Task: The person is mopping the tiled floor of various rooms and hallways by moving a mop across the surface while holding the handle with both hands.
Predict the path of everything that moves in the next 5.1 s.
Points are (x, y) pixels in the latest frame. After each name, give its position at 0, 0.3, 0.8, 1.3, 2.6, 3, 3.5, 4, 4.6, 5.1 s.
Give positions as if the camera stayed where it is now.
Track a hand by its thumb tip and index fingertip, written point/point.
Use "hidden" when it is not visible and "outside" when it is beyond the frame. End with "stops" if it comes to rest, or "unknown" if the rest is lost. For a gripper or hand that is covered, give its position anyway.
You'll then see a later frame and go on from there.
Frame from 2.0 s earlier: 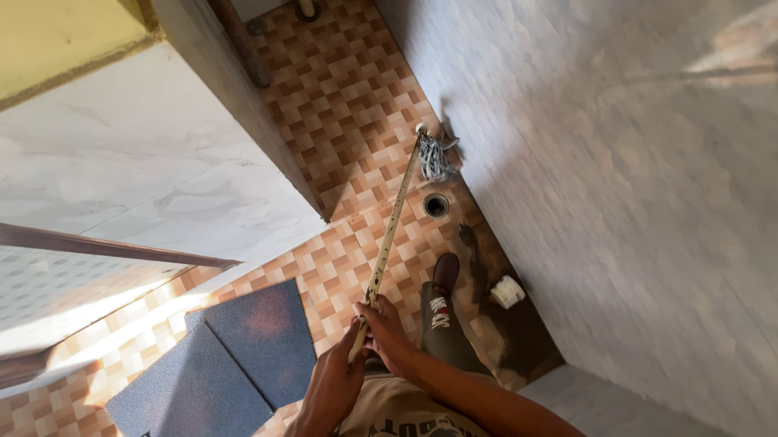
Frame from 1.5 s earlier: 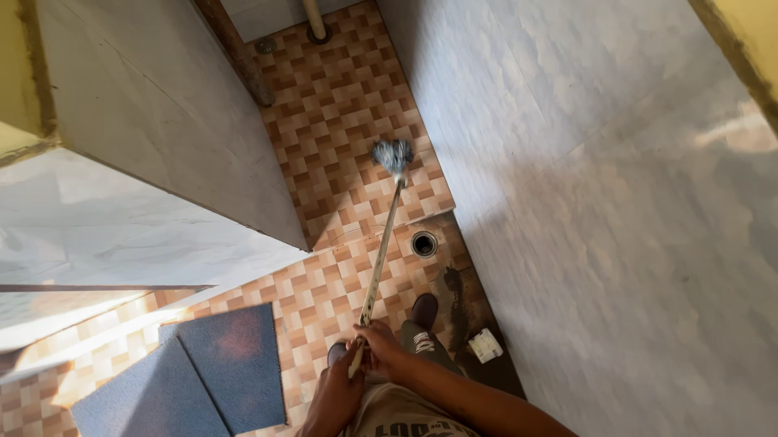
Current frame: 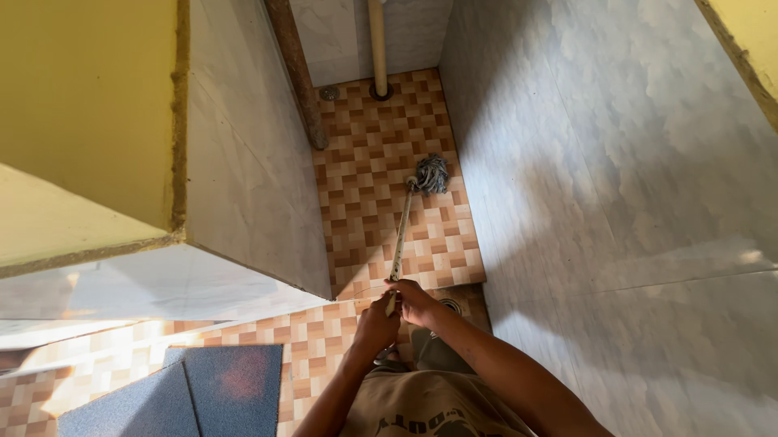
string mop with long pale handle: (405, 221) (392, 236) (346, 271) (359, 212) (358, 225) (385, 223) (448, 209) (432, 252) (449, 165) (454, 105)
left hand: (398, 310)/(392, 291) (361, 360)/(358, 341) (363, 411)/(348, 389) (400, 294)/(381, 276) (396, 322)/(387, 308) (400, 354)/(382, 319) (418, 292)/(424, 263) (375, 364)/(380, 332) (408, 242)/(411, 220) (429, 186)/(428, 172)
right hand: (385, 283)/(386, 292) (352, 330)/(352, 337) (351, 383)/(358, 398) (366, 273)/(366, 279) (373, 294)/(376, 303) (388, 315)/(388, 308) (417, 261)/(415, 264) (376, 330)/(375, 335) (404, 230)/(403, 236) (424, 172)/(419, 177)

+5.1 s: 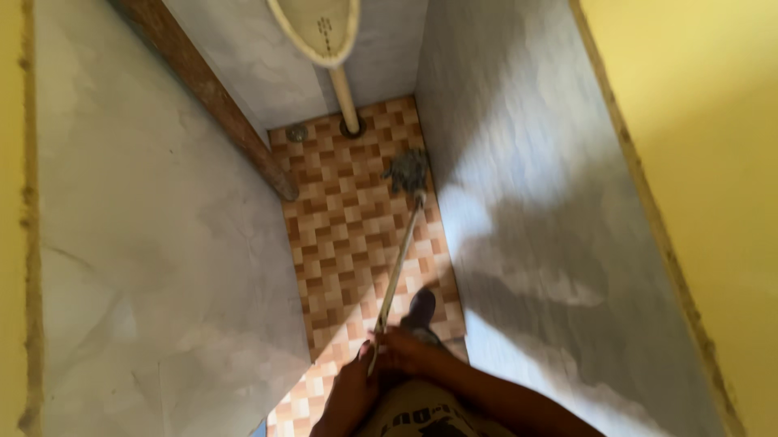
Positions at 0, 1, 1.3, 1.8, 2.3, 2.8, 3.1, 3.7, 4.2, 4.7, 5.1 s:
string mop with long pale handle: (405, 248) (363, 165) (365, 153) (381, 96) (325, 170) (297, 157) (307, 212) (300, 215) (326, 307) (356, 329) (385, 388)
left hand: (372, 373)/(373, 345) (326, 261)/(330, 241) (326, 235)/(330, 213) (365, 164)/(366, 153) (349, 267)/(335, 250) (341, 223)/(325, 212) (349, 323)/(334, 307) (350, 300)/(332, 287) (441, 359)/(414, 364) (467, 311)/(443, 331) (482, 339)/(472, 359)
right hand: (373, 333)/(368, 333) (331, 232)/(331, 242) (337, 213)/(334, 220) (365, 151)/(364, 158) (339, 257)/(342, 263) (329, 215)/(334, 221) (342, 301)/(346, 306) (343, 283)/(351, 286) (418, 365)/(426, 363) (441, 339)/(449, 330) (473, 366)/(476, 351)

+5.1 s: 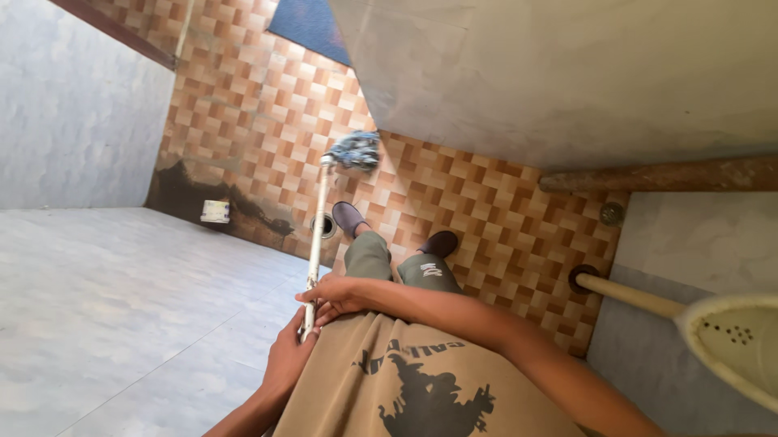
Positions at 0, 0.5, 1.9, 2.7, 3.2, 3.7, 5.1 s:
string mop with long pale handle: (321, 212) (265, 185) (176, 147) outside outside outside outside
left hand: (316, 329)/(304, 304) (294, 260)/(297, 254) (206, 162)/(205, 158) (103, 48)/(96, 37) (92, 8)/(106, 9) outside outside
right hand: (299, 299)/(309, 306) (284, 251)/(289, 254) (226, 172)/(235, 173) (118, 52)/(129, 59) (108, 18)/(131, 34) outside outside

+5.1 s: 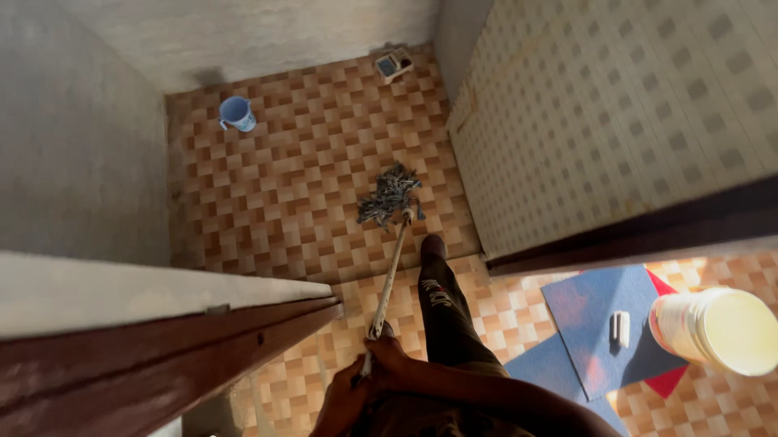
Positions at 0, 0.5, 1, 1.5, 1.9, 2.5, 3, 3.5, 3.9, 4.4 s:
string mop with long pale handle: (395, 261) (420, 156) (358, 171) (356, 141) (347, 122) (235, 219) (231, 143) (225, 154) (177, 104) (129, 16)
left hand: (366, 379)/(367, 354) (430, 213)/(430, 209) (410, 246)/(395, 234) (396, 191)/(388, 188) (362, 182)/(363, 178) (317, 207)/(308, 222) (309, 130)/(293, 146) (298, 112)/(282, 137) (243, 81)/(233, 93) (174, 39)/(170, 41)
right hand: (367, 339)/(369, 340) (411, 199)/(409, 208) (380, 241)/(383, 246) (371, 191)/(376, 198) (348, 171)/(350, 181) (299, 234)/(309, 233) (285, 159)/(292, 161) (282, 159)/(290, 160) (232, 122)/(240, 126) (179, 61)/(184, 66)

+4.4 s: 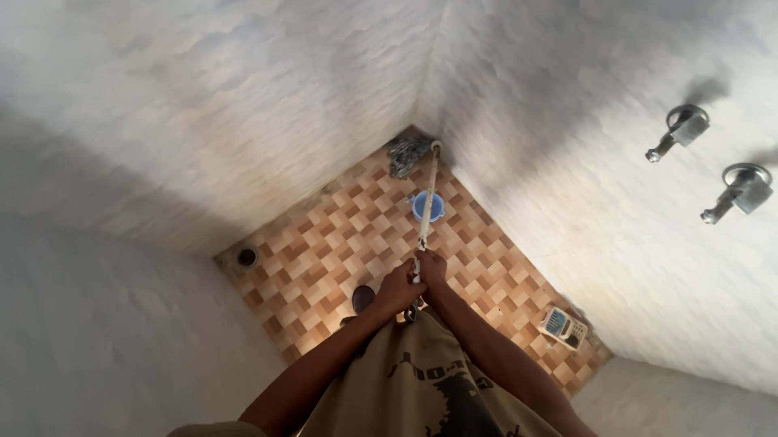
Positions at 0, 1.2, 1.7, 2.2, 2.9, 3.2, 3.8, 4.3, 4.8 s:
string mop with long pale handle: (429, 204) (399, 257) (366, 366) (359, 394) (384, 347) (406, 322) (394, 263) (406, 236) (357, 248)
left hand: (423, 285)/(421, 269) (473, 371)/(431, 353) (505, 433)/(452, 422) outside (530, 413)/(467, 400) (508, 380)/(482, 367) (472, 309)/(458, 301) (459, 308)/(442, 291) (361, 367)/(351, 354)
right hand: (416, 250)/(413, 257) (408, 316)/(406, 308) (389, 385)/(390, 382) (418, 427)/(405, 414) (420, 373)/(416, 370) (426, 348)/(432, 348) (407, 293)/(411, 296) (413, 273)/(410, 273) (345, 326)/(345, 333)

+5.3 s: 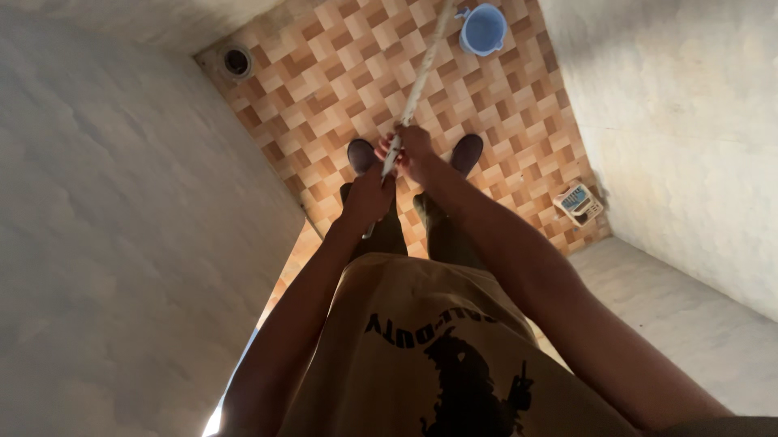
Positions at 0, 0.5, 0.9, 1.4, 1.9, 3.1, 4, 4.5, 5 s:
string mop with long pale handle: (422, 75) (372, 109) (395, 122) (454, 153) (437, 225) (426, 314) (455, 245) (507, 315) (507, 264)
left hand: (393, 173)/(392, 174) (351, 256)/(352, 253) (405, 243)/(409, 246) (480, 231)/(489, 235) (497, 322)/(506, 322) (521, 379)/(531, 371) (578, 283)/(569, 276) (658, 339)/(648, 325) (633, 306)/(624, 298)
right hand: (397, 127)/(394, 133) (344, 205)/(346, 204) (397, 177)/(390, 197) (451, 168)/(447, 182) (459, 260)/(465, 272) (484, 336)/(487, 333) (517, 250)/(531, 252) (593, 304)/(596, 297) (566, 273)/(578, 270)

